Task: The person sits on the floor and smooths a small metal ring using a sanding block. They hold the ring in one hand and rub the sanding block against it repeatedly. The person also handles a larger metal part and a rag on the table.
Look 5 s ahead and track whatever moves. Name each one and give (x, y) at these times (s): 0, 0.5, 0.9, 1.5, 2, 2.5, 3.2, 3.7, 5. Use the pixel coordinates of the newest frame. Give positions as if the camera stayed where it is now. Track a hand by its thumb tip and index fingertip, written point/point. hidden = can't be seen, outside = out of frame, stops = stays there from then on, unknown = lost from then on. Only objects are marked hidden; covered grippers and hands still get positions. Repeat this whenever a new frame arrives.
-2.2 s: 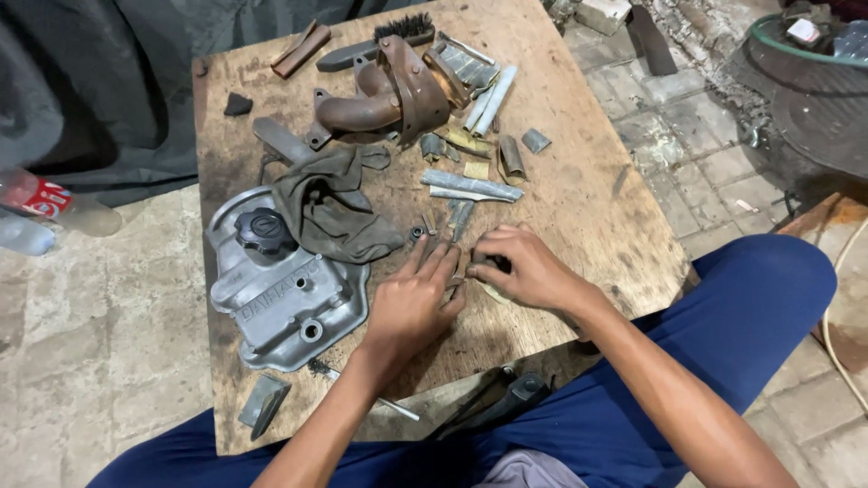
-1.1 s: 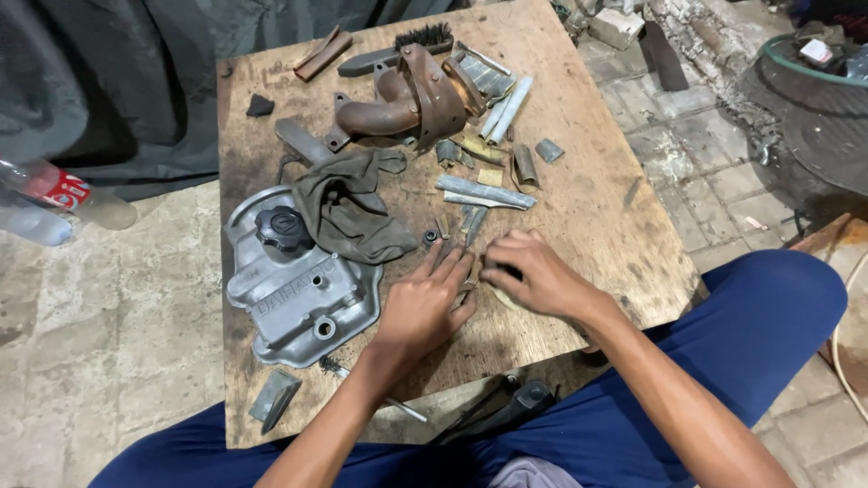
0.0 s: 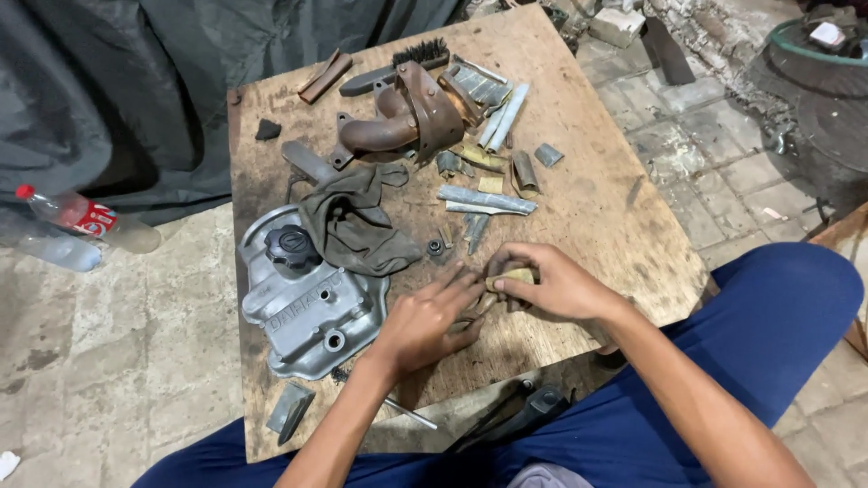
right hand: (496, 288)/(489, 277) (495, 299)/(491, 284) (493, 306)/(483, 284) (489, 304)/(485, 290) (491, 311)/(487, 293) (485, 300)/(490, 293) (496, 306)/(493, 301) (502, 305)/(501, 300) (499, 312)/(500, 312)

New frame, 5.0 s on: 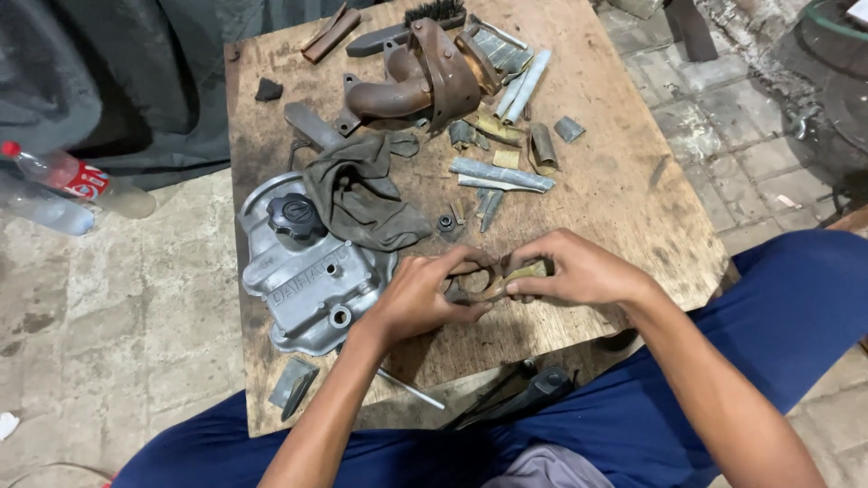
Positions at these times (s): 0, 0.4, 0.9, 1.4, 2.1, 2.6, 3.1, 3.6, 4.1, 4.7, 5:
yellowish folded sandpaper block: (526, 271) (524, 270) (512, 276) (517, 274) (513, 284) (516, 281) (519, 280) (510, 288) (513, 286) stops
right hand: (514, 290)/(514, 290) (513, 290)/(514, 286) (497, 287)/(505, 285) (495, 291)/(503, 285) (499, 299)/(507, 297) (499, 301)/(512, 298) (505, 292)/(497, 285) (499, 300)/(503, 301) (496, 304)/(511, 310) (491, 295)/(506, 304) (495, 294)/(507, 303)

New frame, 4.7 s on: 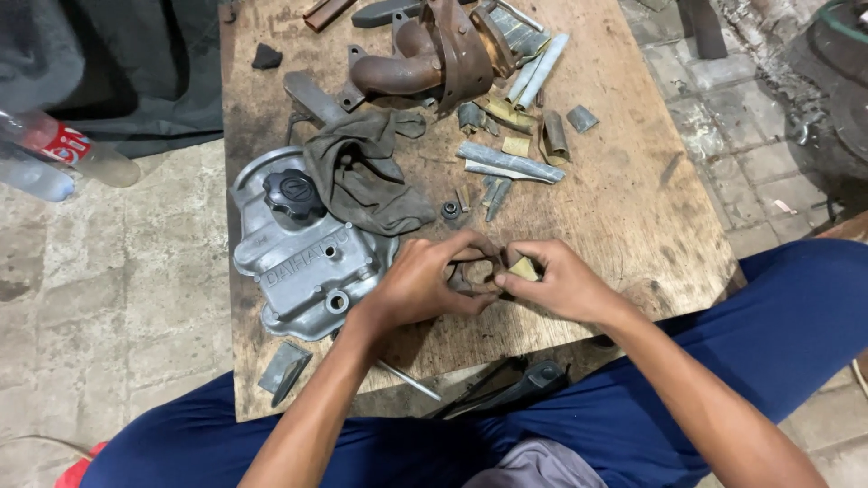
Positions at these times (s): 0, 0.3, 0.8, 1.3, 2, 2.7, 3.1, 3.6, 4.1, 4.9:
yellowish folded sandpaper block: (523, 270) (525, 270) (536, 250) (525, 277) (523, 277) (525, 275) stops
right hand: (500, 283)/(515, 293) (504, 282)/(517, 292) (516, 262)/(514, 263) (508, 292)/(508, 283) (505, 295)/(509, 294) (500, 293)/(512, 293) (504, 286)/(508, 293) (498, 286)/(506, 288) (512, 281)/(511, 276) (510, 286)/(507, 282)

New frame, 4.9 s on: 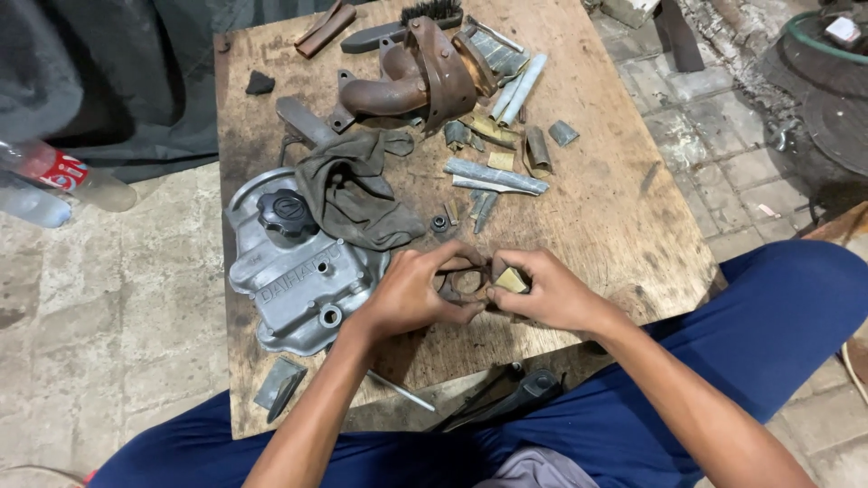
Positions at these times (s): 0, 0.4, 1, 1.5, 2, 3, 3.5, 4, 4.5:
right hand: (497, 297)/(494, 293) (491, 292)/(488, 288) (491, 292)/(486, 288) (484, 281)/(489, 279) (501, 290)/(487, 283) (499, 302)/(482, 281) (498, 303)/(484, 301) (494, 306)/(484, 306) (501, 299)/(489, 302)

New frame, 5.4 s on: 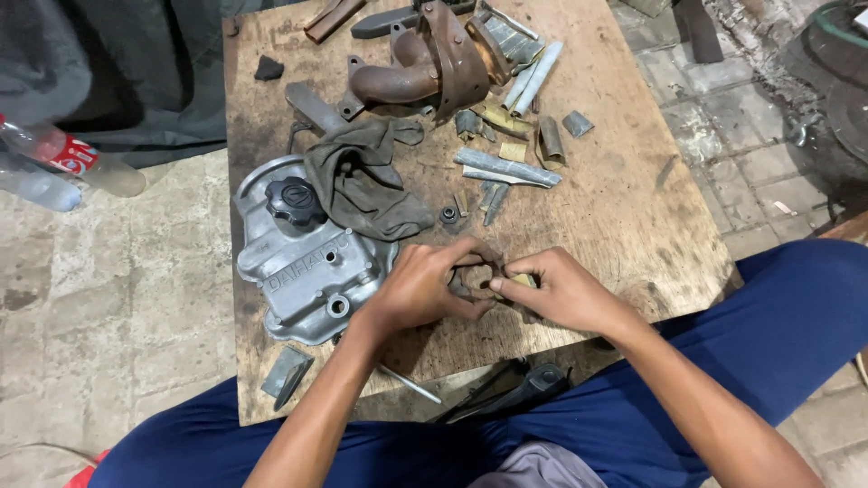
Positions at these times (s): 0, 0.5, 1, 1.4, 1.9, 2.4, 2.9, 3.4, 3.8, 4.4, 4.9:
yellowish folded sandpaper block: (521, 281) (539, 268) (531, 265) (528, 271) (522, 277) (528, 268) (518, 270) (526, 258) (515, 272) (530, 265) (526, 268)
right hand: (500, 279)/(520, 309) (524, 273)/(517, 270) (518, 279)/(505, 254) (516, 282)/(505, 263) (511, 291)/(501, 275) (519, 285)/(508, 267) (509, 287)/(503, 269) (513, 280)/(504, 259) (500, 297)/(493, 278) (510, 293)/(504, 274) (506, 293)/(496, 268)

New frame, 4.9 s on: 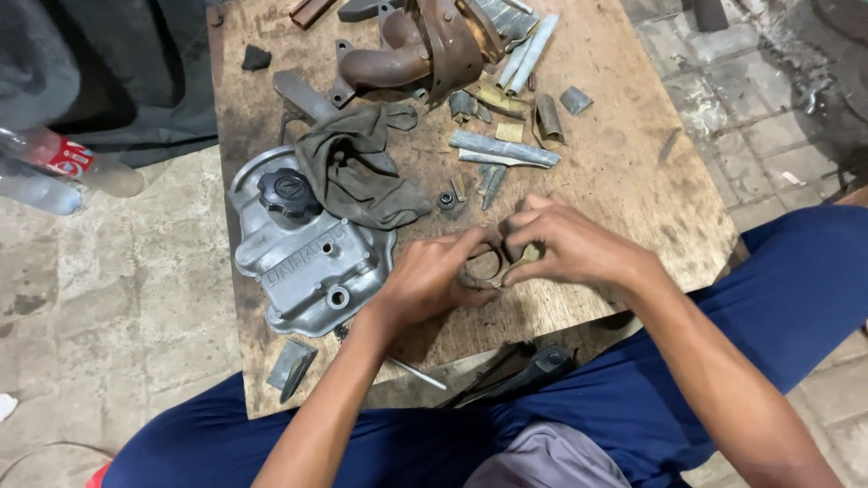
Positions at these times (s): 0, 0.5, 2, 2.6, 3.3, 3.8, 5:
yellowish folded sandpaper block: (526, 255) (572, 205) (525, 272) (518, 281) (519, 279) (528, 255) (524, 283)
left hand: (486, 296)/(488, 242) (485, 293)/(493, 238) (494, 298)/(490, 255) (485, 303)/(485, 253) (485, 302)/(482, 255) (483, 301)/(483, 261) (486, 309)/(485, 253)
right hand: (507, 280)/(496, 256) (544, 219)/(564, 217) (511, 281)/(506, 274) (508, 290)/(502, 286) (502, 292)/(500, 289) (508, 262)/(500, 260) (513, 291)/(510, 285)

